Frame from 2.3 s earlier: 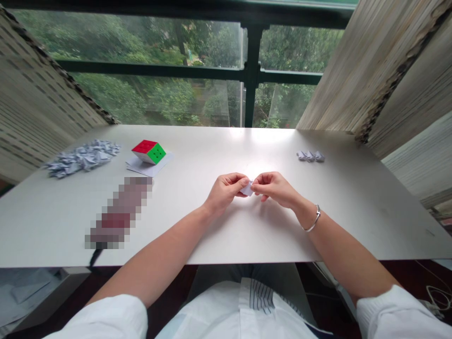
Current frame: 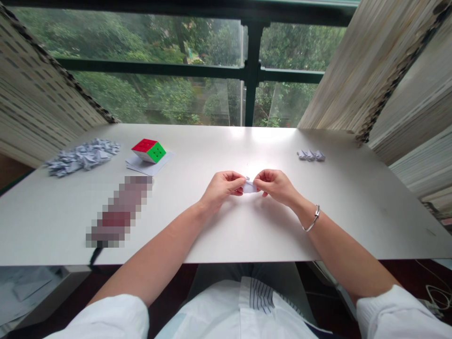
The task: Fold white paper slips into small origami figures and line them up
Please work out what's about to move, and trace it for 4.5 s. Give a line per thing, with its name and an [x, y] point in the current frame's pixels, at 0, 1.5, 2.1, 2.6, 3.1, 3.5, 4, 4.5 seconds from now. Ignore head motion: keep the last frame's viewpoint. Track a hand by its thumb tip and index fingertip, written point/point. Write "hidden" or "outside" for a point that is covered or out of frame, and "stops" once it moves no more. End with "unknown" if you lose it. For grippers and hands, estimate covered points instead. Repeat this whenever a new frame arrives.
small white folded paper figure: [249, 186] [250, 171] stops
right hand: [254, 183]/[255, 185] [254, 176]/[253, 175] [251, 176]/[255, 179] [250, 176]/[256, 178] [251, 178]/[254, 168] [250, 181]/[253, 165] [251, 180]/[254, 160] [253, 173]/[255, 175]

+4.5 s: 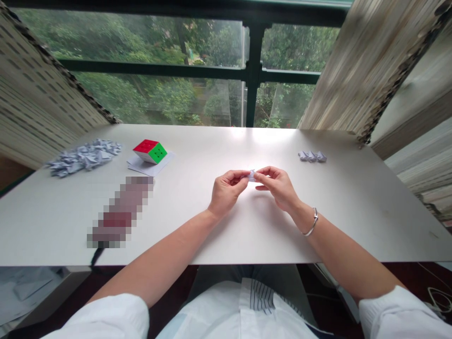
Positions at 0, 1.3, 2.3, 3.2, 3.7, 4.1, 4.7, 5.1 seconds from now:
left hand: [251, 180]/[250, 175] [251, 178]/[247, 175] [253, 180]/[248, 180] [248, 176]/[243, 167] [247, 174]/[246, 168] [248, 179]/[248, 170] [249, 179]/[247, 168] [249, 181]/[246, 167]
right hand: [254, 174]/[257, 176] [255, 178]/[253, 183] [247, 183]/[253, 188] [255, 187]/[248, 183] [254, 190]/[247, 187] [253, 187]/[248, 186] [250, 182]/[253, 177] [251, 179]/[253, 175]

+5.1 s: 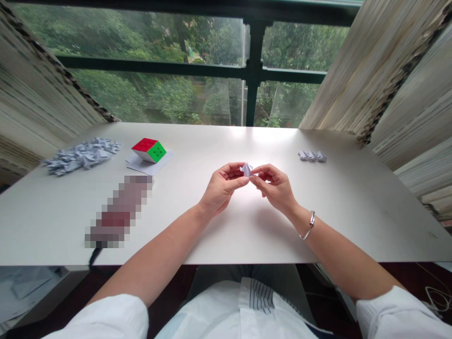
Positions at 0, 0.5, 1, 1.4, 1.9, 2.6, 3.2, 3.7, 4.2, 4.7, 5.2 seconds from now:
left hand: [250, 181]/[246, 166] [249, 180]/[242, 158] [251, 180]/[250, 174] [252, 183]/[243, 177] [250, 184]/[240, 178] [254, 187]/[245, 176] [253, 187]/[242, 170] [253, 185]/[243, 170] [251, 183]/[241, 170] [252, 183]/[245, 165] [251, 181]/[244, 175]
right hand: [251, 179]/[253, 175] [251, 178]/[253, 177] [252, 178]/[254, 179] [252, 180]/[255, 179] [253, 183]/[256, 180] [254, 185]/[258, 184] [253, 183]/[256, 182] [252, 182]/[255, 183] [252, 182]/[253, 183] [252, 181]/[253, 182] [254, 182]/[253, 173]

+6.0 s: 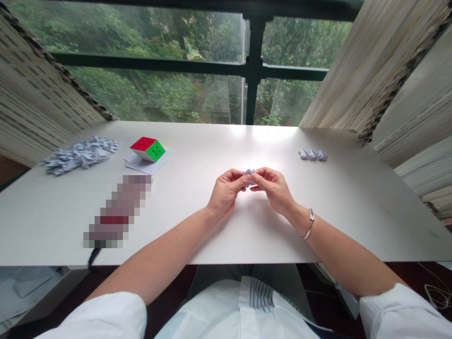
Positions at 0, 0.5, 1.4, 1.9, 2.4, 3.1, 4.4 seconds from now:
left hand: [252, 177]/[245, 179] [250, 175]/[247, 177] [252, 178]/[247, 171] stops

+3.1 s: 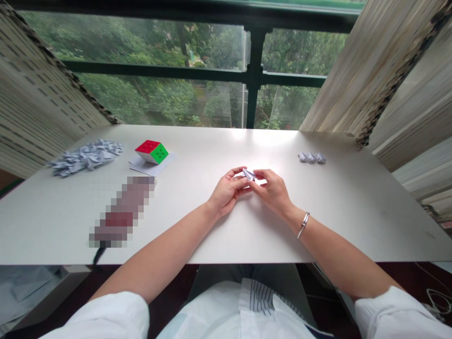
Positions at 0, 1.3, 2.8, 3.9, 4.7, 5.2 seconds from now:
small white folded paper figure: [249, 175] [247, 178] [246, 177] [250, 185] stops
left hand: [250, 180]/[246, 169] [249, 179]/[246, 171] [246, 174]/[244, 168] [251, 182]/[252, 178] stops
right hand: [249, 182]/[252, 173] [249, 184]/[251, 175] [251, 177]/[250, 177] [254, 185]/[254, 187] stops

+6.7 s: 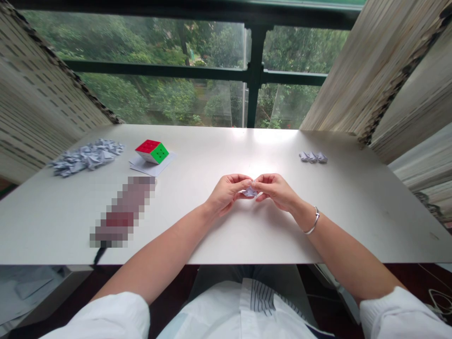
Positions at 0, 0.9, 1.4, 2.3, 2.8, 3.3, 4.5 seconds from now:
small white folded paper figure: [251, 190] [249, 182] [247, 183] [245, 182] [245, 182] [247, 181] [251, 173]
left hand: [254, 181]/[252, 183] [252, 179]/[250, 176] [250, 178]/[246, 177] stops
right hand: [250, 185]/[255, 189] [250, 183]/[255, 187] [249, 183]/[254, 187] [250, 184]/[250, 186] [249, 186]/[248, 187] [250, 184]/[250, 187] [253, 179]/[260, 174]

